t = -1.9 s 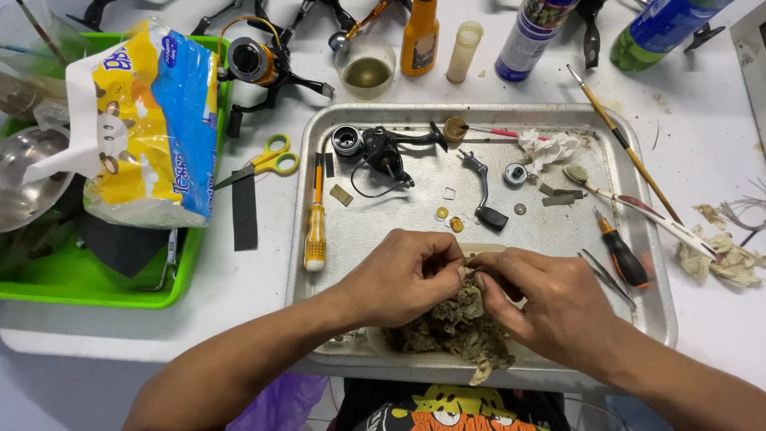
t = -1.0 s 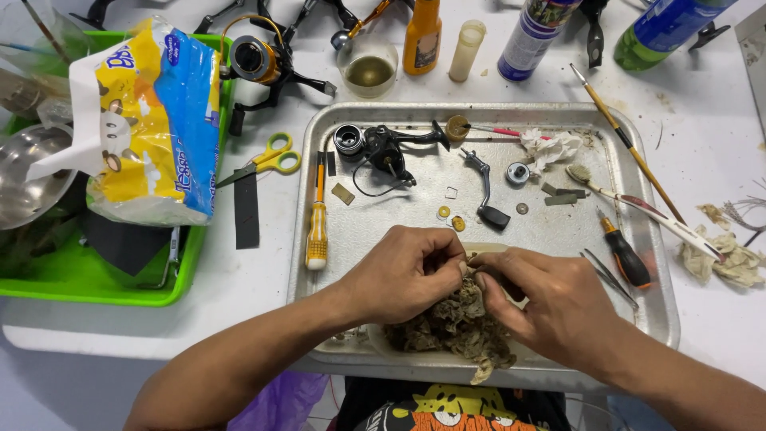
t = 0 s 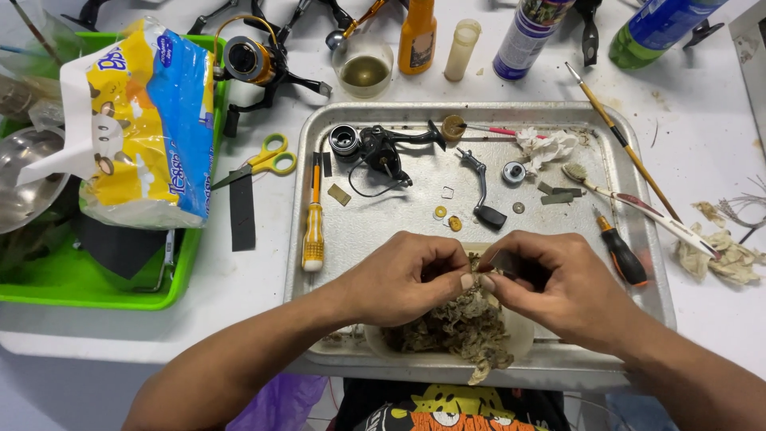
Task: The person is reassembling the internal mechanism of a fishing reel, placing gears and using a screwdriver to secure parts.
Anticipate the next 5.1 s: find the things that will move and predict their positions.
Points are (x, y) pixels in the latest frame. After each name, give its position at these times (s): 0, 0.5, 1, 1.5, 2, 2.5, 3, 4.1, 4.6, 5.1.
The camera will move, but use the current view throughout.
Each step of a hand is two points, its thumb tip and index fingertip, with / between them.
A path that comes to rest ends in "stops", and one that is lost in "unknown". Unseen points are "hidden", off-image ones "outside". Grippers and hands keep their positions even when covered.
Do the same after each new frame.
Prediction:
small dark sandpaper piece: (497, 268) (501, 263) (507, 281) (505, 284) (503, 284) hidden hidden hidden (476, 265) (499, 272)
left hand: (474, 280)/(458, 295) (471, 281)/(470, 286) (453, 275)/(446, 284) (455, 278)/(448, 289) (453, 274)/(447, 285) (457, 265)/(450, 278) (455, 268)/(452, 283) (454, 266)/(449, 280) (458, 258)/(445, 275) (470, 276)/(470, 275)
right hand: (482, 283)/(481, 279) (485, 276)/(481, 286) (480, 278)/(477, 264) (473, 284)/(473, 269) (473, 284)/(474, 272) (480, 276)/(475, 263) (478, 273)/(474, 256) (478, 274)/(470, 260) (477, 278)/(469, 257) (480, 289)/(480, 281)

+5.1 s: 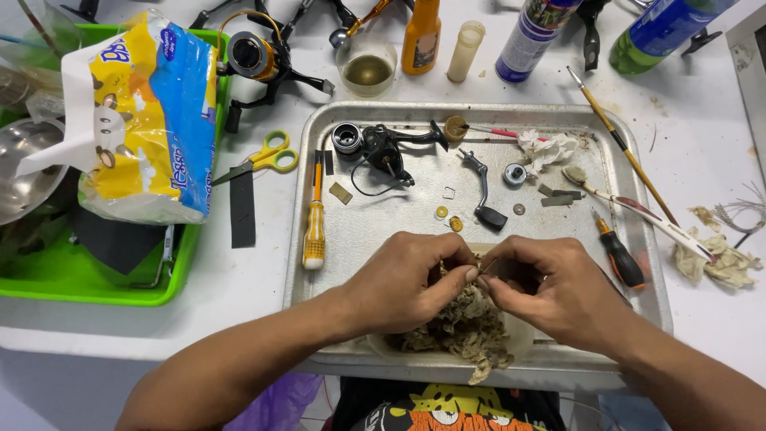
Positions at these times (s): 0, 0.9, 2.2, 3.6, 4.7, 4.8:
small dark sandpaper piece: (500, 272) (511, 260) (506, 263) (545, 195) (559, 197) (559, 197)
left hand: (472, 276)/(472, 275) (490, 299)/(477, 272) (470, 275)/(473, 256) (452, 267)/(464, 238) (454, 289)/(480, 262) (460, 295)/(475, 260)
right hand: (481, 288)/(481, 281) (512, 272)/(510, 267) (497, 275)/(496, 266) (555, 204)/(549, 202) (486, 294)/(497, 290) (491, 291)/(502, 287)

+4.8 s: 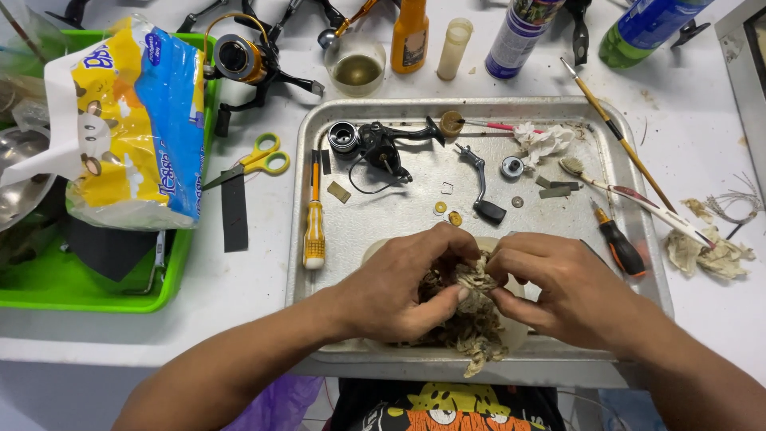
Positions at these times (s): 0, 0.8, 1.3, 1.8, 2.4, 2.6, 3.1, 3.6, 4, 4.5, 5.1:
small grey metal washer: hidden (473, 273) (491, 264) (528, 203) hidden hidden hidden hidden hidden hidden hidden
left hand: (457, 294)/(471, 257) (469, 289)/(464, 247) (471, 285)/(470, 242) (444, 274)/(466, 244) (425, 289)/(450, 262) (415, 296)/(441, 270) (408, 289)/(434, 266) (410, 294)/(435, 267) (415, 298)/(435, 263) (422, 291)/(428, 258) (420, 266)/(419, 242)
right hand: (488, 289)/(499, 284) (477, 280)/(480, 271) (496, 267)/(493, 266) (527, 210)/(532, 207) (472, 226)/(470, 208) (454, 231)/(452, 213) (463, 215)/(465, 203) (478, 223)/(473, 208) (468, 226)/(469, 212) (438, 222)/(441, 209) (456, 202)/(458, 202)

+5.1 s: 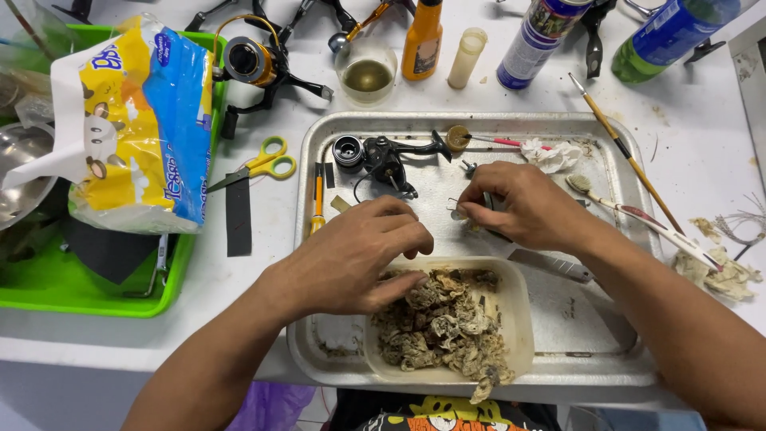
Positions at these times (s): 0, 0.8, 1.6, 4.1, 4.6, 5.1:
plastic tub of dirty tissues: (449, 321) (449, 321) (448, 323) hidden (736, 121) (736, 121)
left hand: (425, 280)/(425, 256) (407, 266)/(405, 257) (416, 313)/(415, 285) (308, 140)/(315, 129) (264, 139)/(284, 98) (337, 166)/(373, 121)
right hand: (463, 214)/(465, 213) (478, 220)/(492, 222) (468, 326)/(483, 317) unknown

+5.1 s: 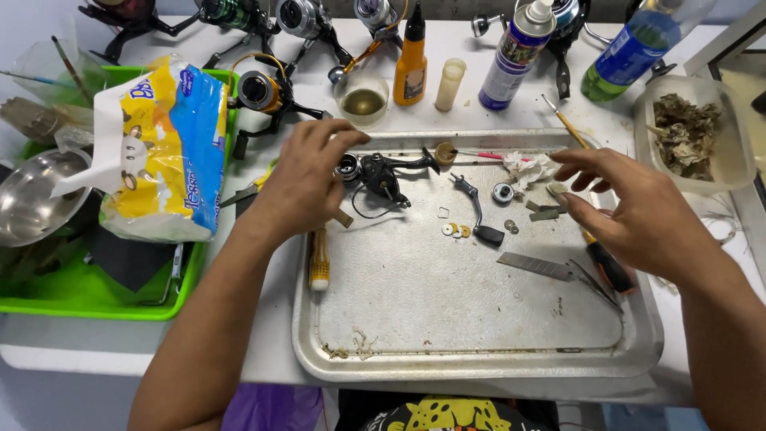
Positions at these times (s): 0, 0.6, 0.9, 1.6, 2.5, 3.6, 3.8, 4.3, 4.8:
black spinning reel body: (382, 178) (388, 180) (389, 182) (404, 186) (399, 201) (423, 248) stops
left hand: (332, 180)/(363, 139) (375, 193)/(398, 159) (374, 195)/(395, 164) (386, 195)/(404, 168) (425, 227)/(404, 190) (425, 246)/(459, 239) (428, 260)/(463, 241) (421, 248)/(459, 245) (418, 247)/(462, 239)
right hand: (560, 206)/(554, 158) (534, 192)/(529, 178) (538, 189)/(533, 174) (560, 172)/(560, 162) (525, 203)/(531, 185) (480, 235)/(464, 247) (480, 232)/(464, 247) (482, 232)/(467, 250) (478, 227)/(459, 240)

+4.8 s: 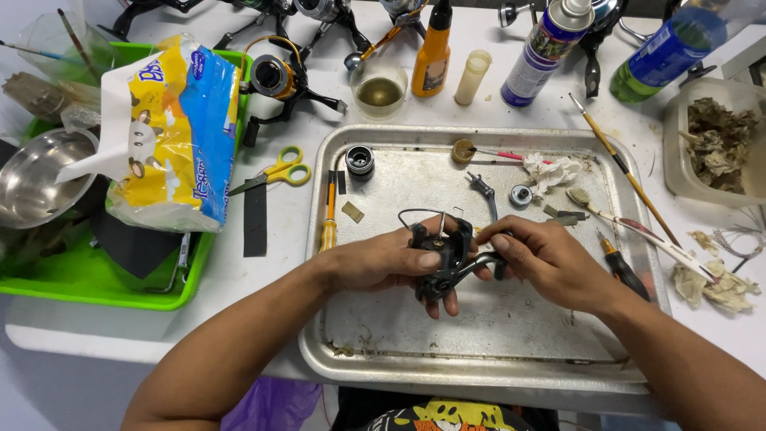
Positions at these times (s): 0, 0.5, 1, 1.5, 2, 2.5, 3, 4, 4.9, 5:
black spinning reel body: (442, 257) (424, 222) (424, 239) (429, 286) (419, 298) (440, 283) (468, 262) (468, 278) stops
black and orange screwdriver: (622, 269) (622, 269) (632, 282) (611, 231) (542, 225) (523, 178) (590, 142) (583, 166) (593, 173) (607, 165)
left hand: (437, 259)/(480, 248) (456, 249)/(426, 221) (443, 237)/(403, 245) (459, 266)/(458, 237) (450, 281)/(463, 270) (462, 270)/(473, 254) (498, 246)/(511, 233) (492, 266)/(493, 259) stops
right hand: (496, 235)/(475, 247) (603, 207)/(608, 201) (606, 256)/(632, 269) (585, 239)/(569, 221) (532, 264)/(511, 220) (518, 201)/(497, 209) (582, 153)/(527, 203) (523, 227)/(513, 236) (511, 235)/(514, 245) (524, 228)/(517, 234)

